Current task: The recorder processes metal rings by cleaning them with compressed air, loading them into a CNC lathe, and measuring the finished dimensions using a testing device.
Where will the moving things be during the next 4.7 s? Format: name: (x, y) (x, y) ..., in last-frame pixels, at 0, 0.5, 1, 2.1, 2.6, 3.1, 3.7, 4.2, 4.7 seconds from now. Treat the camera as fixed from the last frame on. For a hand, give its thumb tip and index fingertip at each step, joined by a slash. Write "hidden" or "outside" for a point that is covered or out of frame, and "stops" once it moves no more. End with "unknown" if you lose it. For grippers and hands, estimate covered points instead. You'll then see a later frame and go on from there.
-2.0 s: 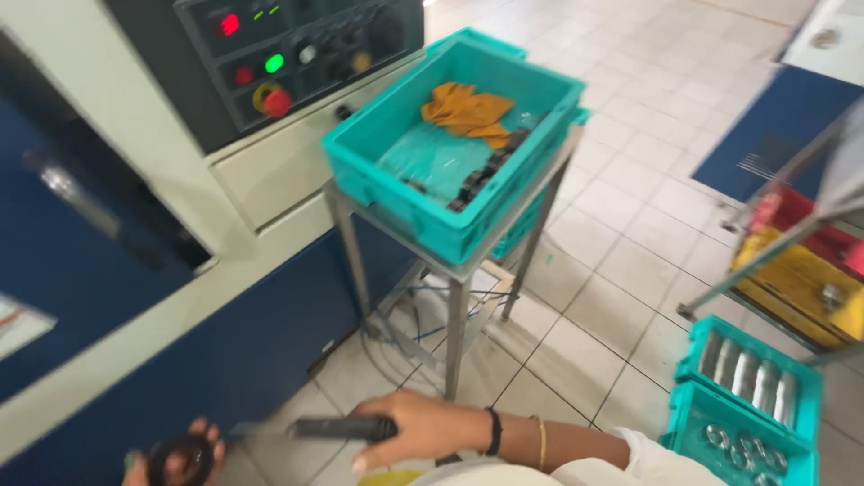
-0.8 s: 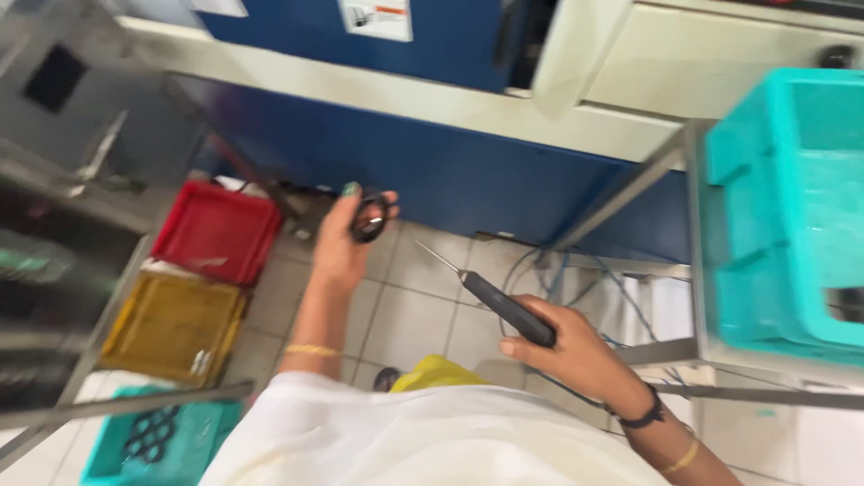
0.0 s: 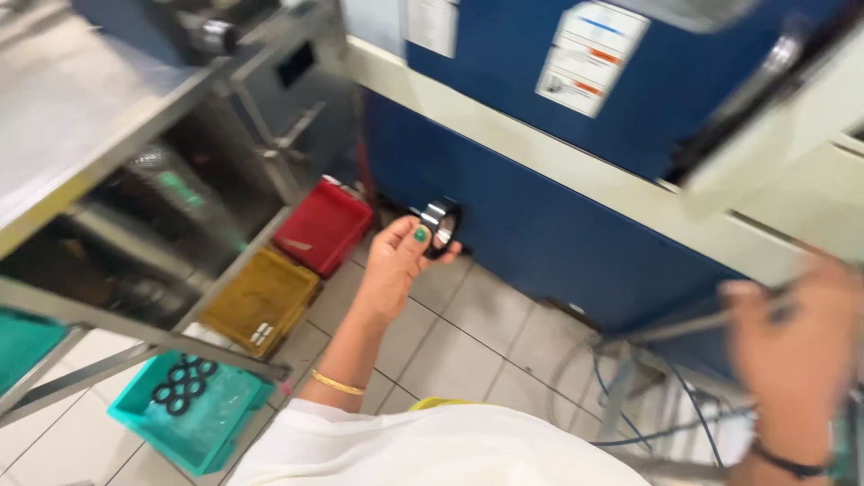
black metal ring: (437, 227) (410, 289) (385, 114) (411, 147) (341, 190) hidden hidden (413, 163) (394, 147)
left hand: (427, 230)/(435, 234) (408, 296)/(421, 296) (350, 327)/(351, 305) (365, 305)/(371, 293) (334, 276)/(346, 264) (425, 159)/(414, 142) (425, 165)/(396, 140) (429, 193)/(404, 158) (393, 186)/(367, 162)
right hand: (752, 286)/(793, 276) (408, 312)/(394, 251) (374, 157)/(373, 85) (395, 172)/(410, 98) (336, 213)/(350, 138) (449, 143)/(453, 121) (418, 151)/(430, 129) (447, 180)/(423, 197) (396, 194)/(391, 116)

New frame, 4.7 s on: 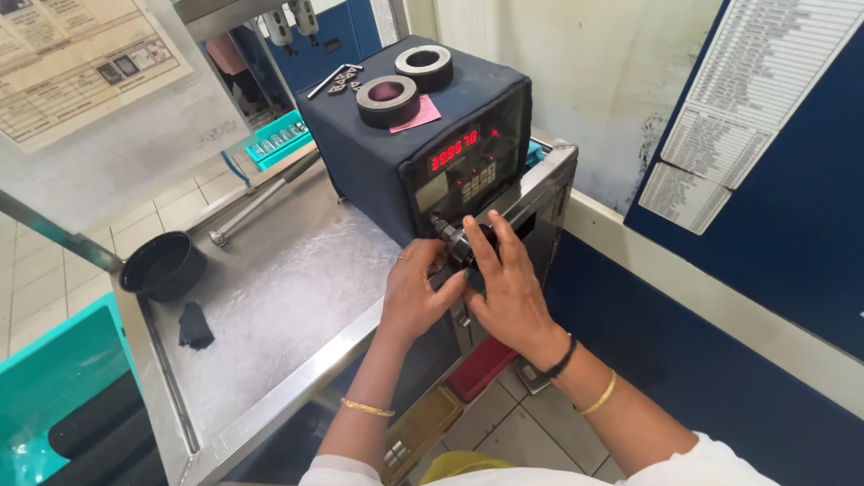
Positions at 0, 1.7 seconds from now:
black metal ring: (473, 244) (251, 250)
left hand: (465, 278)/(447, 252) (262, 268)/(252, 249)
right hand: (467, 286)/(472, 221) (463, 342)/(461, 299)

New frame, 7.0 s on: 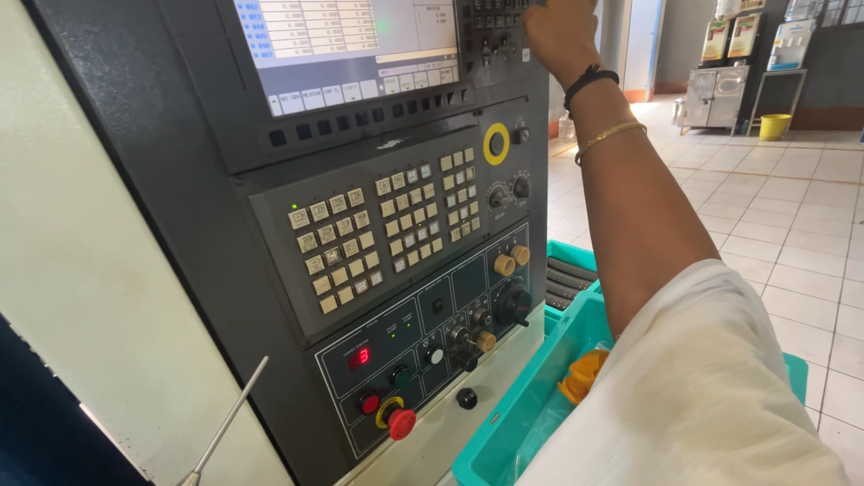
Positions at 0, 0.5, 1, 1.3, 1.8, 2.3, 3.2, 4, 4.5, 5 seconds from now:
black air blow gun: hidden hidden hidden outside outside outside (373, 390) outside outside outside
black metal ring: hidden hidden hidden hidden outside outside hidden outside (224, 458) (124, 397)
blue sliding lathe door: (41, 425) (41, 425) (41, 425) (41, 425) (41, 425) (41, 425) (205, 423) outside outside outside

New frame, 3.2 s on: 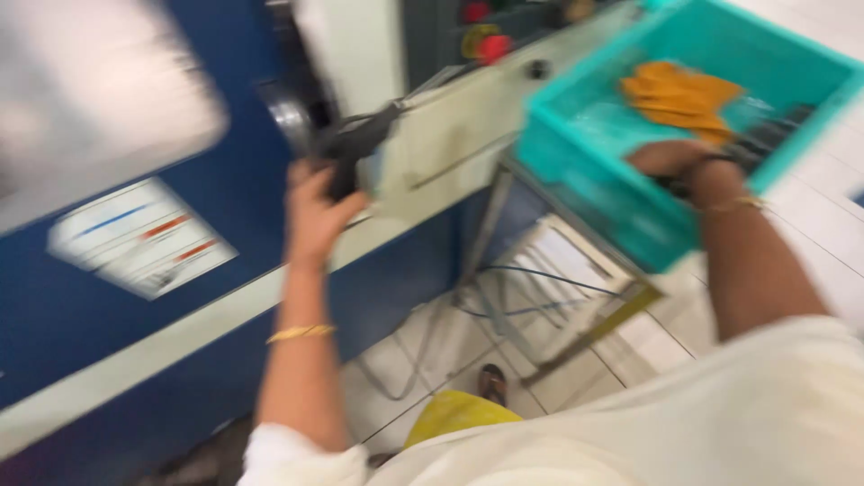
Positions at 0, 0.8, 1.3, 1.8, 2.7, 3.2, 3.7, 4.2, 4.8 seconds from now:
black air blow gun: (348, 146) (123, 279) outside outside (48, 91) (53, 76) (26, 87) outside outside
black metal ring: hidden (327, 248) (193, 206) (49, 133) outside outside outside outside outside
black metal ring: hidden hidden (29, 153) (29, 153) (29, 153) (34, 147) (28, 158) (13, 170) (42, 158)
blue sliding lathe door: (149, 155) outside outside outside stops
left hand: (361, 200)/(343, 175) (162, 312)/(124, 301) (35, 294)/outside outside (92, 103)/(21, 96) (100, 92)/(25, 83) (72, 94)/outside outside (5, 95)/outside
right hand: (616, 168)/(613, 169) (353, 227)/(346, 242) (203, 198)/(204, 219) (77, 129)/(70, 146) outside outside outside outside outside

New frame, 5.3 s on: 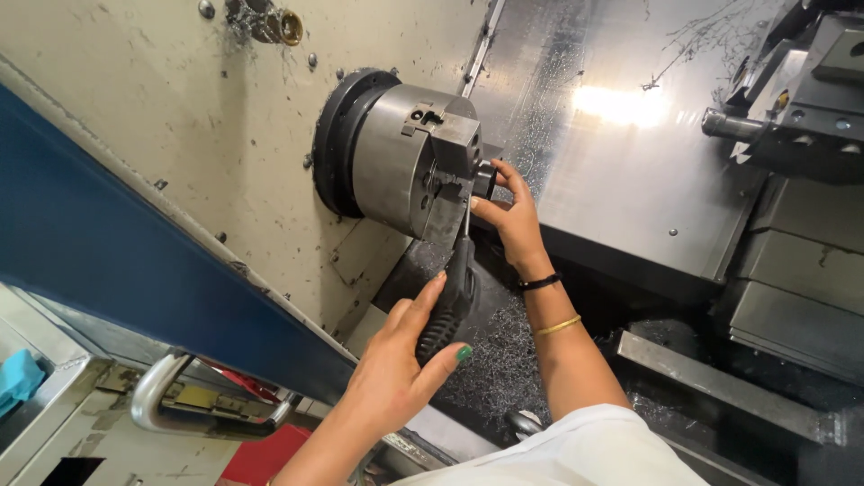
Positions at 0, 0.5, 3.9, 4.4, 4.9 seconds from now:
black air blow gun: (451, 297) (454, 293) (367, 351) (424, 388) (525, 453)
black metal ring: (485, 178) (491, 187) (707, 265) (707, 265) hidden
blue sliding lathe door: (121, 263) (121, 263) (380, 107) (470, 118) (710, 145)
left hand: (458, 349)/(435, 273) (461, 346)/(441, 268) (340, 344)/(358, 328) unknown
right hand: (473, 203)/(493, 162) (475, 207)/(500, 168) outside/(780, 465) outside outside

